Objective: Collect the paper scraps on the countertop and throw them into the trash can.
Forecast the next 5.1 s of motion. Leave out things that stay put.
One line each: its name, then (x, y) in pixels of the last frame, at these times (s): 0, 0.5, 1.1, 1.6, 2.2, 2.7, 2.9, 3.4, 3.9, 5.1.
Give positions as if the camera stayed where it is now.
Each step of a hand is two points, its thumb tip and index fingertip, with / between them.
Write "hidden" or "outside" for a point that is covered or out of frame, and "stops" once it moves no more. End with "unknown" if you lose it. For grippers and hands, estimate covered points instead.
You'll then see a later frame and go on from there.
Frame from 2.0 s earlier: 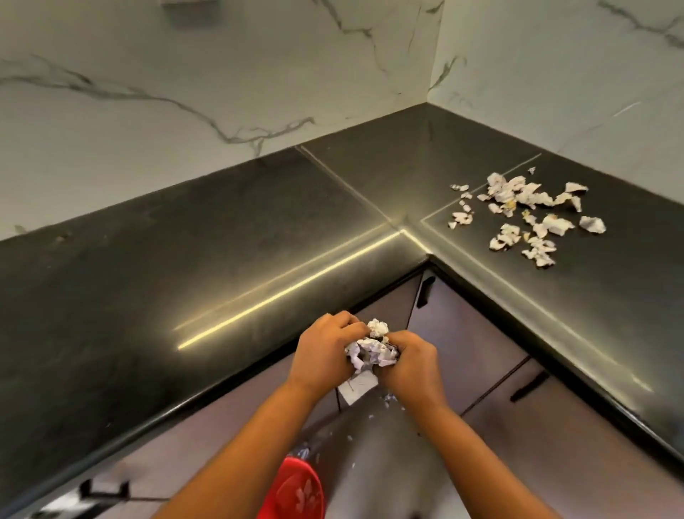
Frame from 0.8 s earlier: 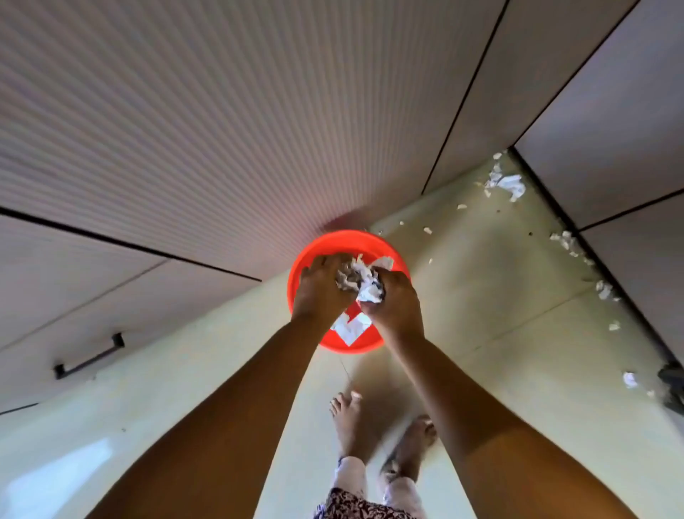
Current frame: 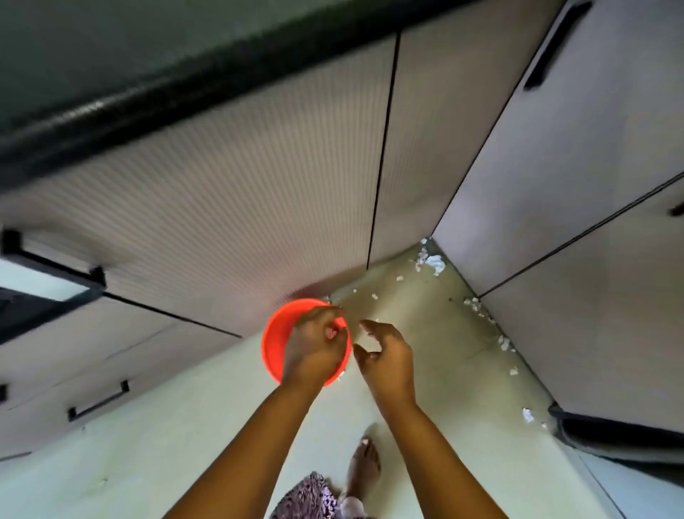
left hand: (342, 326)/(349, 310) (565, 132)/(569, 119) outside outside outside outside outside outside outside outside
right hand: (359, 342)/(359, 319) (555, 157)/(567, 127) outside outside outside outside outside outside outside outside

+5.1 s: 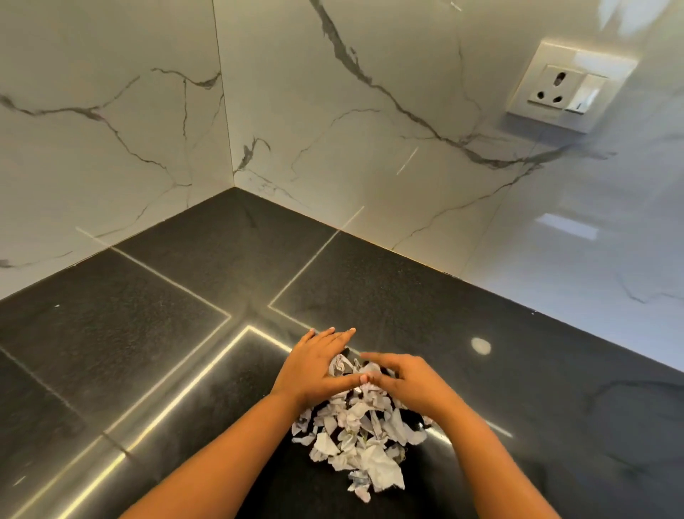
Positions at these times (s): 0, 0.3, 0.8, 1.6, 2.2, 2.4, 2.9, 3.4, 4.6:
large pile of white paper scraps: (358, 425) (379, 438) (389, 456) (382, 430) (383, 431) (381, 440) (380, 447) (373, 438) (367, 426)
left hand: (368, 375)/(356, 326) (396, 402)/(380, 349) (362, 471)/(367, 358) (383, 453)/(380, 385) (373, 427)/(381, 390) (362, 433)/(380, 375) (351, 507)/(352, 363) (379, 482)/(379, 373) (362, 436)/(378, 397)
right hand: (364, 375)/(359, 350) (414, 397)/(422, 365) outside/(441, 399) (368, 479)/(379, 389) (382, 440)/(377, 395) (402, 458)/(391, 379) outside/(414, 379) (370, 503)/(377, 380) (365, 435)/(364, 409)

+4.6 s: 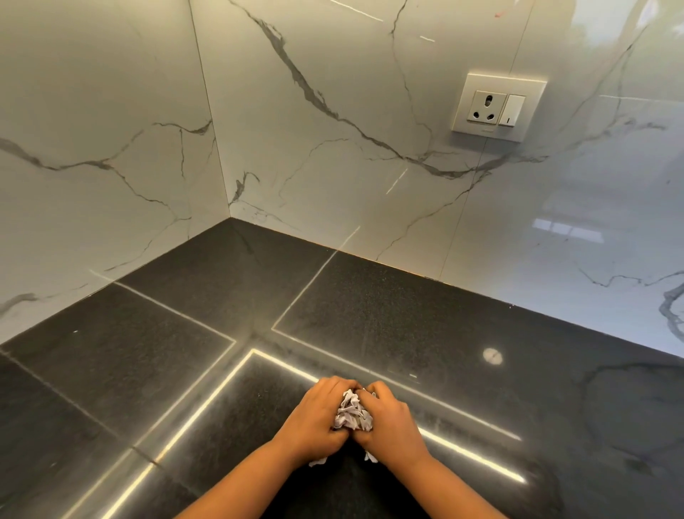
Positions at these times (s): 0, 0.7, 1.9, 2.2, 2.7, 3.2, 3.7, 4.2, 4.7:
large pile of white paper scraps: (352, 414) (409, 447) hidden hidden outside outside outside hidden hidden
left hand: (347, 421)/(360, 387) (391, 458)/(410, 426) unknown
right hand: (350, 422)/(349, 400) (408, 460)/(402, 469) unknown

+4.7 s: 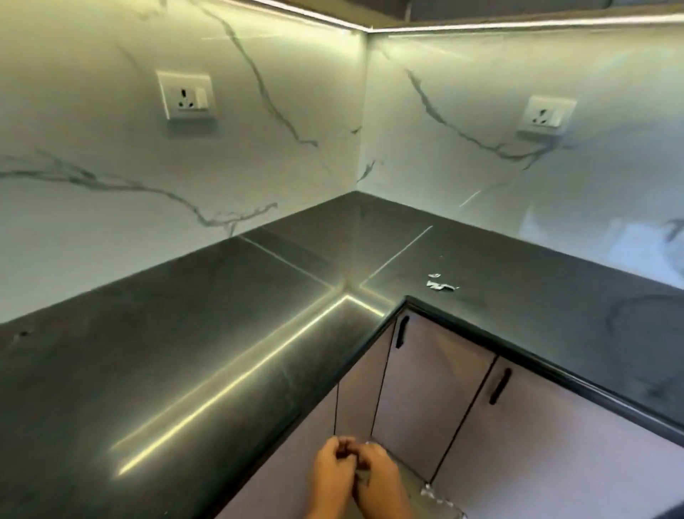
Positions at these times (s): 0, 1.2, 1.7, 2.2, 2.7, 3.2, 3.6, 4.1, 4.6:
small clump of white paper scraps: (439, 285) (439, 285) (431, 275) (431, 280) (432, 280) (410, 318) (387, 360) (345, 432) outside
left hand: (348, 438)/(367, 440) (442, 288)/(425, 271) (436, 278)/(431, 262) (423, 270)/(423, 262) (417, 278)/(428, 281) (415, 309)/(425, 305) (411, 329)/(422, 322) (344, 422)/(353, 414) (310, 517)/(318, 512)
right hand: (354, 447)/(337, 422) (445, 288)/(453, 283) (444, 276)/(436, 264) (449, 274)/(448, 266) (428, 279)/(434, 269) (425, 306)/(411, 301) (414, 346)/(402, 339) (349, 434)/(339, 425) outside

